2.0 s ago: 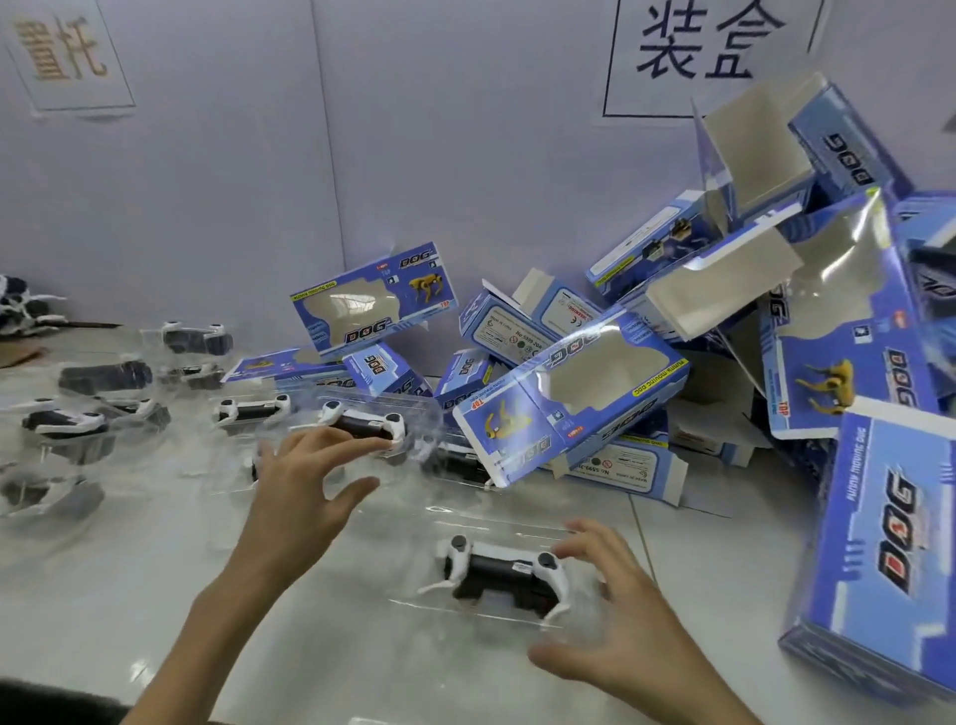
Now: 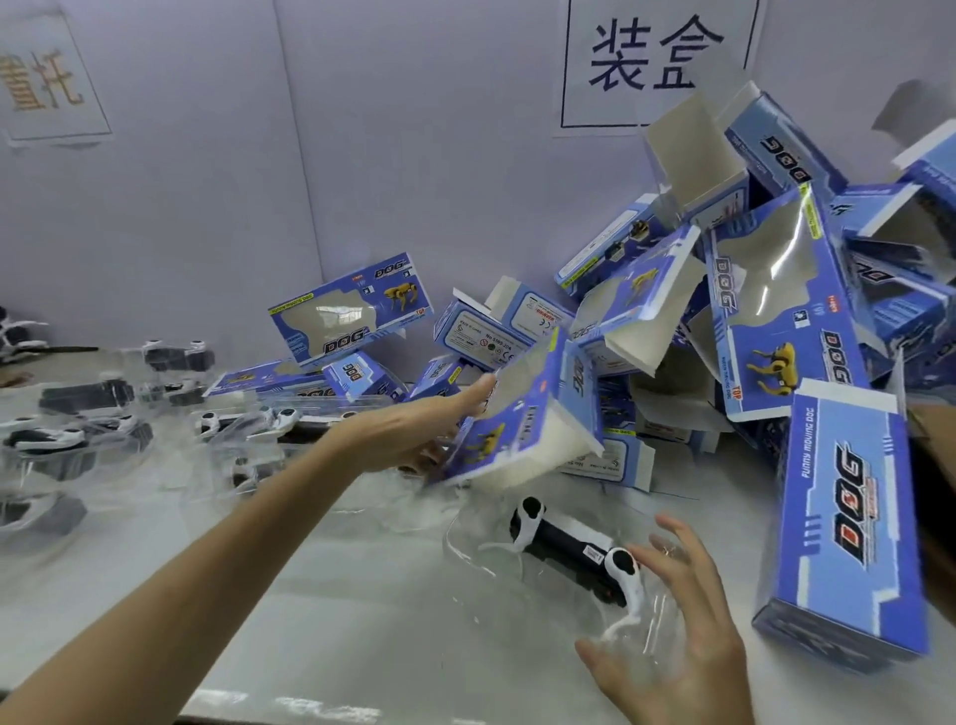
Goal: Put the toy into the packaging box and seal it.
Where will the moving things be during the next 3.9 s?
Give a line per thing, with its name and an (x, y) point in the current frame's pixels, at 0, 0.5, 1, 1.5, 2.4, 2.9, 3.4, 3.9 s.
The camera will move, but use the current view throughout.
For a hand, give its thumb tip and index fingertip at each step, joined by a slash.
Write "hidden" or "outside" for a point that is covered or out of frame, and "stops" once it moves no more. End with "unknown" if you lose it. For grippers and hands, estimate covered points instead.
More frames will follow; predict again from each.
black and white robot dog toy in clear tray: (572, 556) (622, 542) (667, 552) (682, 537) (606, 477) (587, 481) (570, 484) (554, 487)
blue DOG window box: (523, 416) (579, 418) (589, 427) (578, 431) (615, 504) (559, 579) stops
left hand: (494, 381)/(489, 418) (531, 518)/(537, 402) (583, 495)/(558, 397) (537, 464)/(547, 400) (548, 426)/(566, 394) (511, 477)/(512, 436) (516, 490)/(511, 434) (543, 481)/(548, 455)
right hand: (574, 657)/(608, 548) (623, 624)/(660, 543) (690, 619)/(725, 555) (683, 602)/(738, 552) (656, 528)/(633, 485) (550, 549)/(515, 450) (563, 552)/(501, 433) (594, 482)/(536, 435)

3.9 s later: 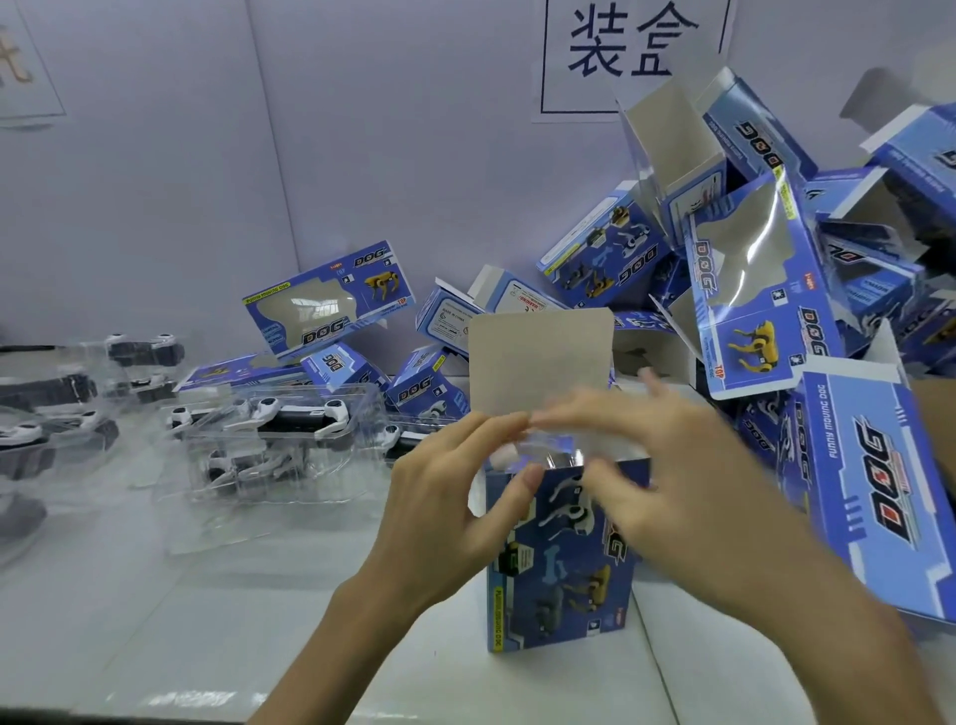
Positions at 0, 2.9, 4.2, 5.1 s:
blue DOG window box: (560, 550) (580, 537) (561, 531) (562, 530)
left hand: (537, 455)/(541, 431) (639, 516)/(606, 413) (541, 546)/(563, 516) (577, 553)/(595, 490)
right hand: (591, 451)/(531, 405) (476, 316)/(498, 371) (541, 456)/(493, 435) (604, 450)/(572, 424)

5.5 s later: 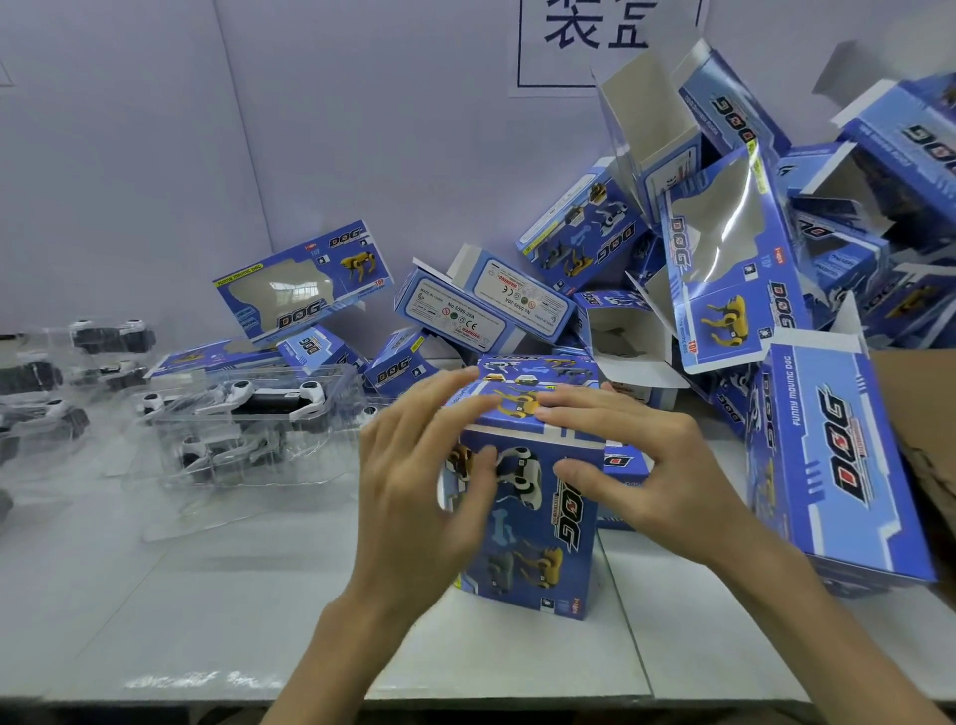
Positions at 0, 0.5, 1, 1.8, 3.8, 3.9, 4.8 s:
blue DOG window box: (526, 501) (525, 502) (522, 500) (564, 472) hidden hidden hidden
blue DOG window box: (834, 456) (834, 456) (834, 456) (834, 456) hidden (540, 532) (520, 521)
left hand: (489, 446)/(494, 398) (464, 437)/(476, 410) (468, 428)/(484, 421) (535, 580)/(577, 501) unknown
right hand: (557, 465)/(539, 409) (560, 456)/(538, 415) (559, 452)/(536, 429) (641, 443)/(598, 462) unknown

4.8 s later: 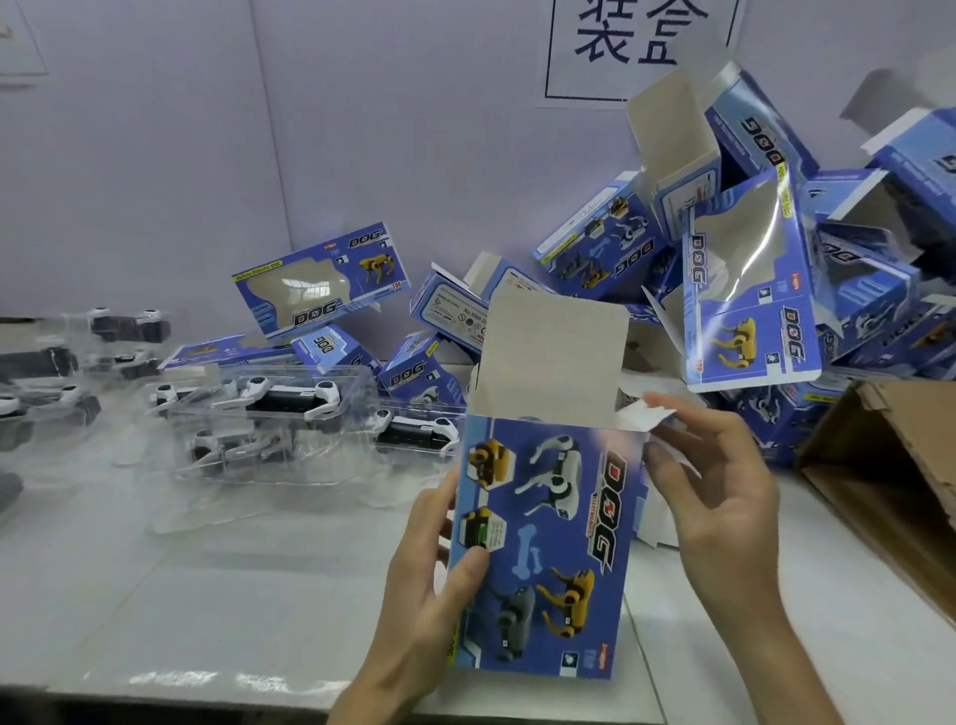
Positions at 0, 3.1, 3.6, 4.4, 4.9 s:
blue DOG window box: (545, 538) (429, 479) (455, 483) (564, 531) (560, 559)
black and white robot dog toy in clear tray: (288, 399) (617, 334) (586, 351) (572, 465) hidden
left hand: (487, 537)/(476, 467) (460, 524)/(341, 457) (489, 542)/(402, 460) (531, 583)/(451, 455) (516, 508)/(491, 428)
right hand: (646, 442)/(656, 406) (697, 312)/(655, 247) (665, 231)/(646, 211) (524, 377)/(556, 407) (497, 432)/(500, 457)

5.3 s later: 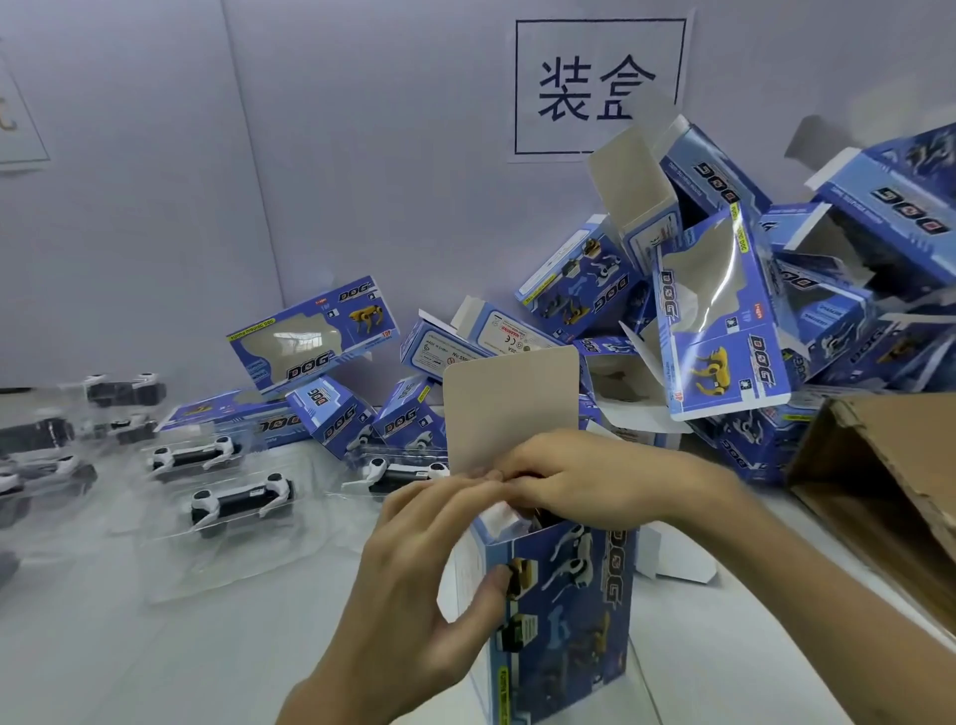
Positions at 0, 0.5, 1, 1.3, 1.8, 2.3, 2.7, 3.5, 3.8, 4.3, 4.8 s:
blue DOG window box: (556, 598) (590, 582) (546, 594) (550, 598) (549, 602) (544, 606) (542, 603) (548, 608) (531, 597) stops
left hand: (504, 561)/(523, 485) (646, 538)/(573, 492) (565, 523)/(549, 497) (623, 565)/(586, 464) (620, 578)/(597, 462) (629, 581)/(600, 468) (621, 573)/(599, 456) (608, 579)/(588, 502) (577, 524)/(593, 455) (561, 542)/(568, 494) (528, 553)/(541, 565)
right hand: (500, 480)/(520, 511) (606, 454)/(605, 454) (617, 452)/(569, 467) (582, 485)/(569, 472) (475, 270)/(478, 331) (432, 337)/(466, 377) (429, 377)/(490, 397) (437, 328)/(510, 380) (467, 341)/(488, 391) (491, 460)/(438, 434) (495, 470)/(444, 446)

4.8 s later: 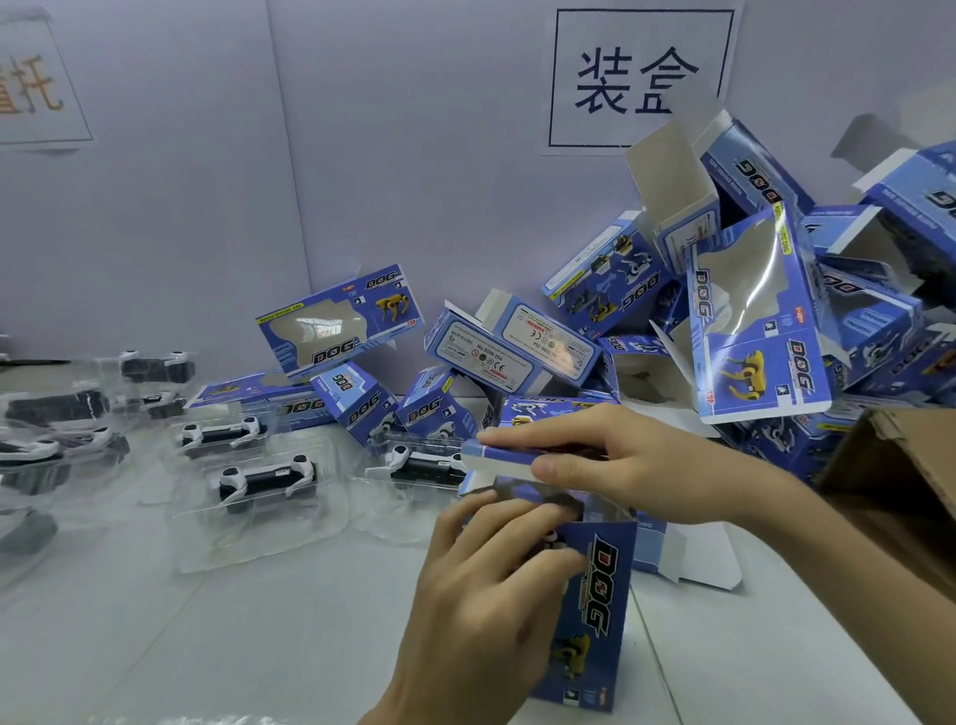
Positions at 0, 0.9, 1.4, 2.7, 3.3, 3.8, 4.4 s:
blue DOG window box: (560, 586) (542, 583) (541, 587) stops
left hand: (561, 546)/(572, 559) (549, 598)/(553, 628) (542, 602)/(553, 634) (565, 569)/(589, 573) (487, 514)/(495, 483) (480, 506)/(482, 476) (480, 498)/(478, 497)
right hand: (528, 461)/(478, 435) (541, 509)/(495, 478) (563, 507)/(487, 489) (589, 560)/(575, 500) (594, 556)/(576, 497) (594, 551)/(577, 508) (572, 552)/(563, 486)

